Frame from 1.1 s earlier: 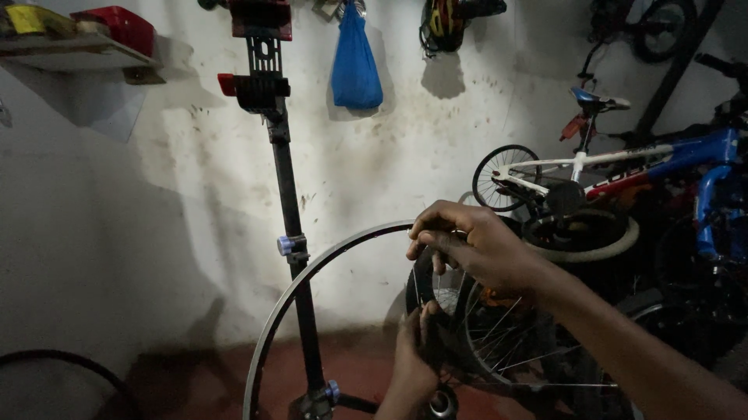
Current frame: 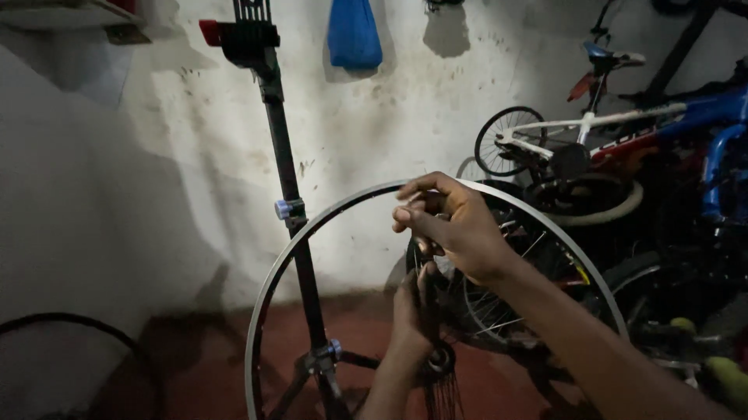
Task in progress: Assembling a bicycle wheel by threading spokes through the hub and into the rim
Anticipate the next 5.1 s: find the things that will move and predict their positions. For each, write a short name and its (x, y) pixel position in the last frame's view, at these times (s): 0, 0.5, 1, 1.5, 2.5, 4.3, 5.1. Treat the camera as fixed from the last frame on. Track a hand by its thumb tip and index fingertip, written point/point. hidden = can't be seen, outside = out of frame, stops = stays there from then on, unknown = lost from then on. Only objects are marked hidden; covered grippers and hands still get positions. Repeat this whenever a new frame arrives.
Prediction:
silver bicycle wheel rim with hub: (435, 344) (437, 343) (433, 329) (433, 322) (435, 319) (419, 321) (400, 306)
thin metal spoke: (416, 261) (412, 257) (410, 248) (409, 246) (411, 244) (398, 241) (376, 228)
left hand: (424, 268)/(430, 278) (419, 269)/(430, 272) (417, 273)/(431, 278) (406, 270)/(427, 258) (406, 266)/(424, 254) unknown
right hand: (400, 211)/(406, 205) (401, 215)/(401, 204) (398, 222)/(410, 200) (398, 223)/(386, 206) (402, 224)/(403, 196) (418, 243)/(410, 249) (409, 245)/(408, 247)

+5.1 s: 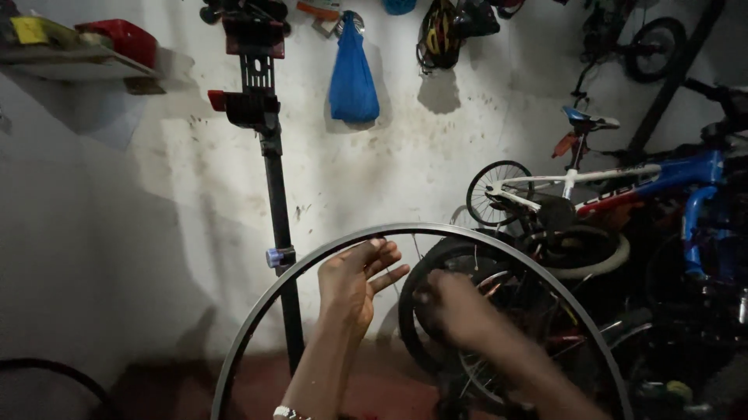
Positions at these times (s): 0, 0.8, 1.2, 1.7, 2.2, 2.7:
right hand: (426, 305)/(424, 307) (400, 369)/(404, 336) (401, 369)/(405, 361) (398, 362)/(405, 361) (405, 385)/(404, 352) (412, 370)/(412, 356)

